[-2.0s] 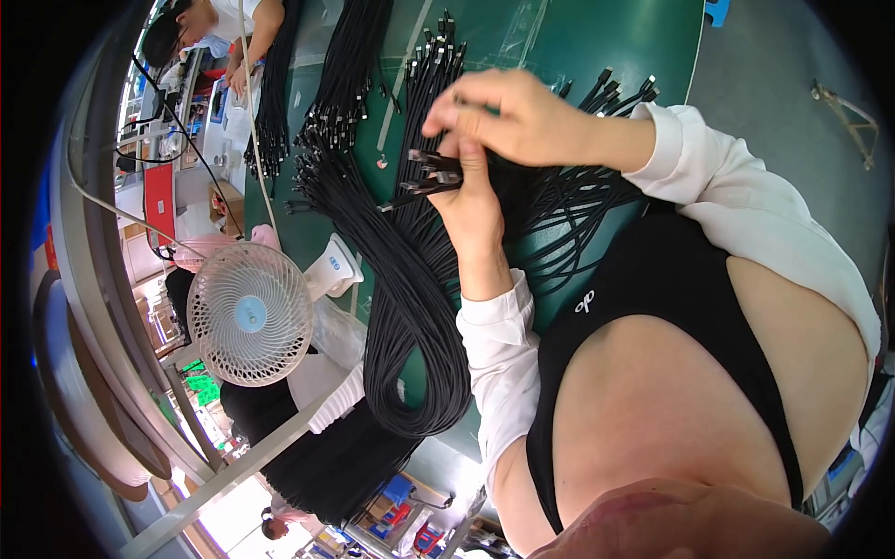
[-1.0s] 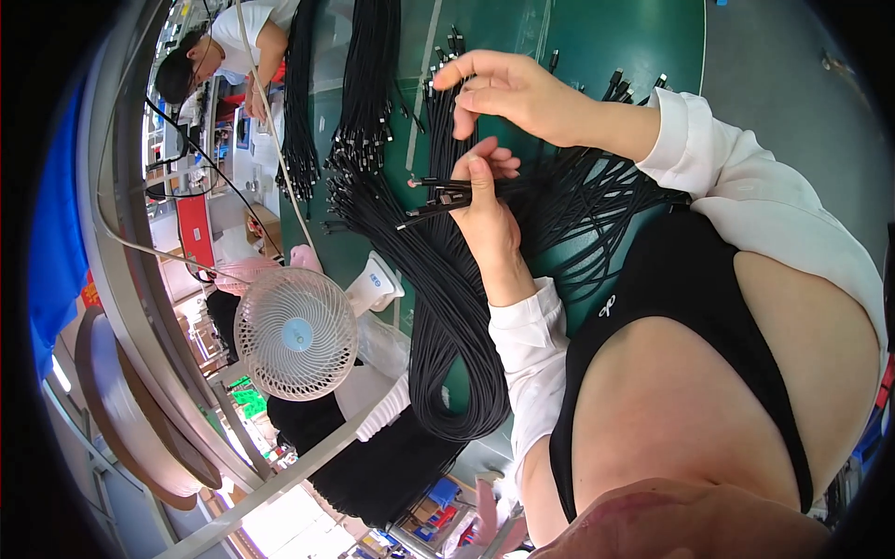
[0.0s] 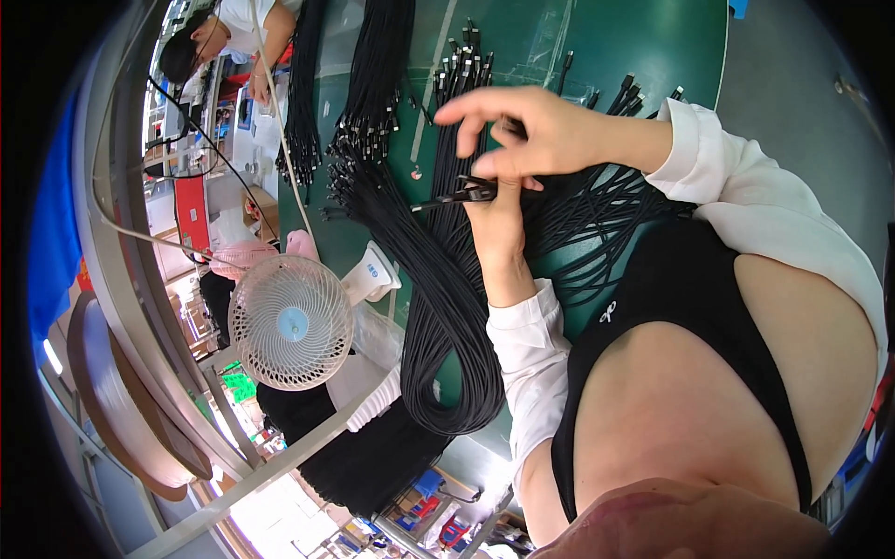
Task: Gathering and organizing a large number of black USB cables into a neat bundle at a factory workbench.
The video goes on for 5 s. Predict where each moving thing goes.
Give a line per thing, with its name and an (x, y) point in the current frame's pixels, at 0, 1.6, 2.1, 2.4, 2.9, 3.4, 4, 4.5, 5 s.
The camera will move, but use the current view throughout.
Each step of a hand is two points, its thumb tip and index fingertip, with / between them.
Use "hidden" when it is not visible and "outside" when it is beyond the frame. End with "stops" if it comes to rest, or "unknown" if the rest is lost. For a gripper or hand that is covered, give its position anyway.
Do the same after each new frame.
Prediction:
bunch of black USB cables: (475, 190) (477, 190) (526, 171) (538, 143) (550, 146) (545, 140) (558, 150) (586, 140) (579, 154)
left hand: (512, 157)/(512, 151) (491, 157)/(507, 149) (507, 167)/(521, 165) (519, 161)/(532, 160) (529, 162)/(539, 165) (513, 162)/(522, 147) (552, 168)/(550, 167) (583, 183)/(580, 179) (553, 161)/(537, 152)
right hand: (492, 162)/(447, 124) (484, 135)/(454, 124) (492, 149)/(457, 105) (508, 157)/(468, 127) (512, 172)/(471, 126) (519, 147)/(476, 116) (528, 192)/(483, 149) (562, 147)/(509, 134) (629, 2)/outside

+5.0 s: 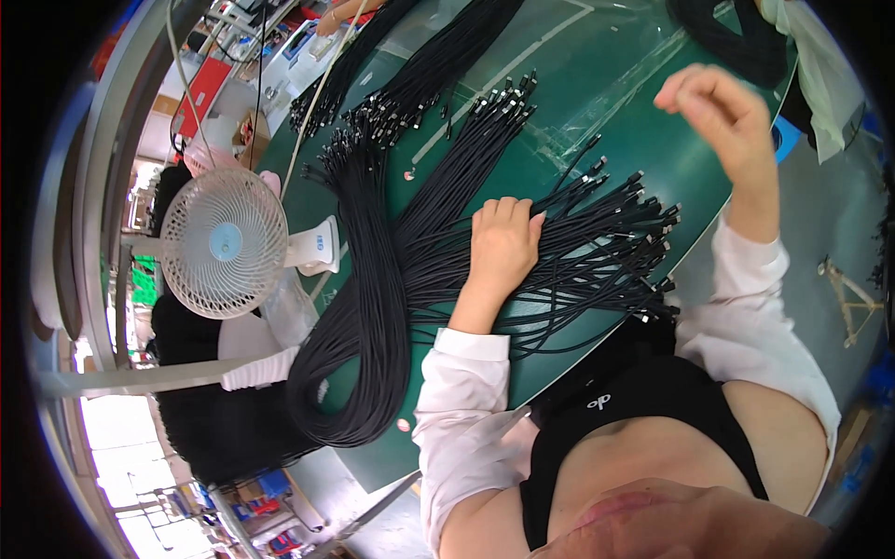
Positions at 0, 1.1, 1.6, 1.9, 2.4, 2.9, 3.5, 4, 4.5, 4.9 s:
bunch of black USB cables: (464, 161) (472, 152) (487, 150) (385, 145) (380, 181) (391, 166) (415, 168) (392, 191) (431, 196) (427, 187)
left hand: (540, 220)/(530, 205) (485, 172)/(465, 162) (488, 174)/(468, 168) (417, 150)/(410, 144) (416, 190)/(407, 171) (424, 168)/(418, 162) (439, 174)/(441, 170) (425, 190)/(420, 169) (466, 220)/(452, 180) (458, 201)/(444, 168)
right hand: (684, 105)/(671, 95) (490, 167)/(501, 163) (496, 117)/(501, 132) (510, 87)/(512, 104) (467, 107)/(470, 117) (435, 160)/(435, 160) (454, 179)/(455, 174) (481, 228)/(481, 226) (458, 195)/(433, 188) (458, 189)/(443, 189)

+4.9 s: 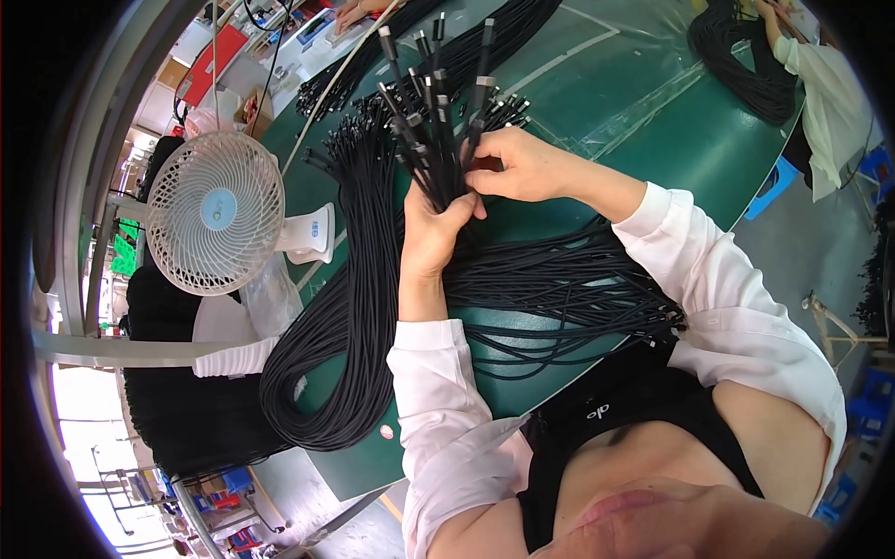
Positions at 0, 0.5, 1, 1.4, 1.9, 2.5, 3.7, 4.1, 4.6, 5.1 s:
bunch of black USB cables: (445, 179) (427, 173) (441, 180) (443, 165) (435, 169) (441, 165) (437, 165) (424, 173) (421, 176) (430, 175)
left hand: (475, 198)/(465, 162) (451, 183)/(449, 144) (466, 192)/(457, 147) (459, 166)/(469, 170) (453, 166)/(459, 171) (466, 174)/(462, 170) (469, 178)/(456, 155) (456, 184)/(450, 170) (447, 183)/(444, 176) (466, 186)/(462, 173)
right hand: (477, 186)/(461, 183) (481, 161)/(460, 157) (469, 185)/(461, 174) (461, 145)/(473, 142) (465, 156)/(461, 154) (480, 178)/(497, 197) (463, 170)/(467, 167) (460, 151)/(464, 151) (460, 140)/(461, 139) (499, 105)/(477, 101)

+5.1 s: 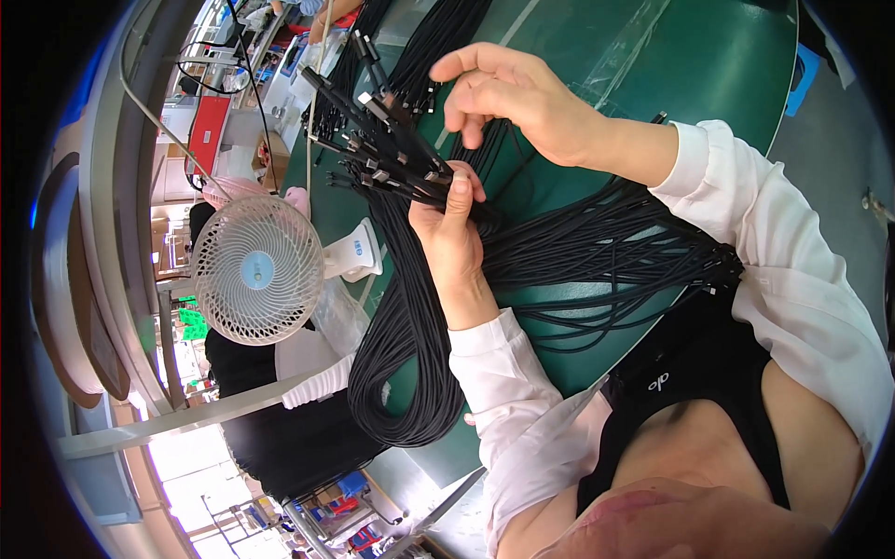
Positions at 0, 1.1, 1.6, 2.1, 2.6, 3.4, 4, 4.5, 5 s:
bunch of black USB cables: (428, 179) (425, 178) (420, 176) (443, 198) (449, 186) (467, 185) (458, 192) (472, 184) (473, 181)
left hand: (467, 179)/(461, 165) (458, 170)/(440, 151) (441, 163)/(447, 157) (475, 202)/(469, 184) (473, 181)/(473, 179) (504, 184)/(490, 166) (485, 178)/(487, 183) (502, 180)/(504, 177) (496, 179)/(502, 178)
right hand: (456, 94)/(438, 95) (453, 171)/(450, 156) (466, 157)/(474, 155) (638, 287)/(598, 250) (473, 154)/(486, 153) (480, 109)/(469, 98) (504, 163)/(506, 161) (496, 176)/(487, 169) (505, 175)/(509, 179)

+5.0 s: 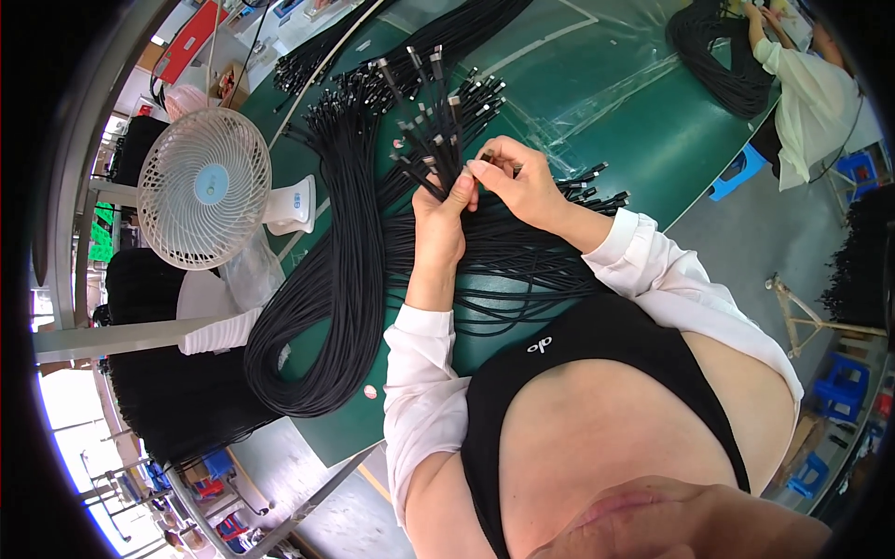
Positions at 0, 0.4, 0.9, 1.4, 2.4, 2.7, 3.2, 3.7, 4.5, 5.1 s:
bunch of black USB cables: (447, 168) (457, 173) (456, 171) (457, 173) (449, 173) (430, 170) (454, 174) (449, 172) (421, 184) (417, 183)
left hand: (468, 172)/(471, 174) (484, 181)/(482, 176) (478, 177)/(477, 181) (484, 182)/(480, 176) (475, 182)/(470, 178) (461, 175)/(464, 171) (474, 182)/(479, 173) (475, 172)/(476, 155) (437, 166)/(437, 161) (440, 170)/(445, 168)
right hand: (477, 171)/(477, 176) (507, 132)/(494, 121) (489, 162)/(485, 157) (485, 168)/(480, 153) (473, 175)/(477, 168) (512, 177)/(521, 179) (488, 155)/(477, 147) (473, 169)/(464, 156) (478, 183)/(486, 186) (481, 200)/(491, 197)

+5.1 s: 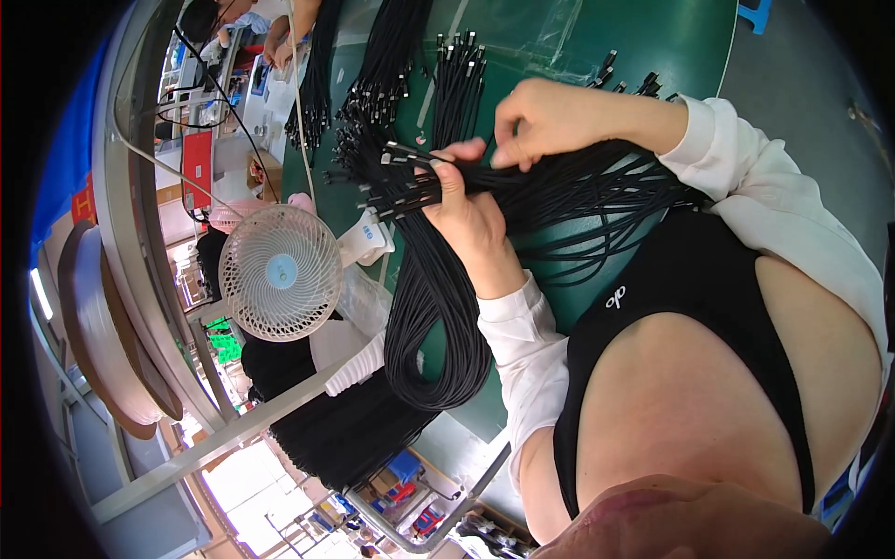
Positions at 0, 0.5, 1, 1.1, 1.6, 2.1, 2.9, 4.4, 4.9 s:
bunch of black USB cables: (431, 184) (453, 179) (463, 164) (467, 164) (468, 166) (469, 172) stops
left hand: (442, 163)/(449, 154) (470, 150)/(478, 150) (494, 141)/(487, 140) (497, 141)/(490, 135) (495, 142)/(504, 145) (489, 149)/(505, 146) (485, 139)/(510, 142) (483, 137)/(494, 126) (498, 139)/(506, 139)
right hand: (498, 164)/(513, 153) (472, 136)/(480, 135) (481, 138)/(475, 132) (475, 145)/(480, 141) (484, 96)/(482, 104) (477, 132)/(488, 142) (484, 103)/(488, 105) (477, 96)/(483, 102) (473, 126)/(488, 127)

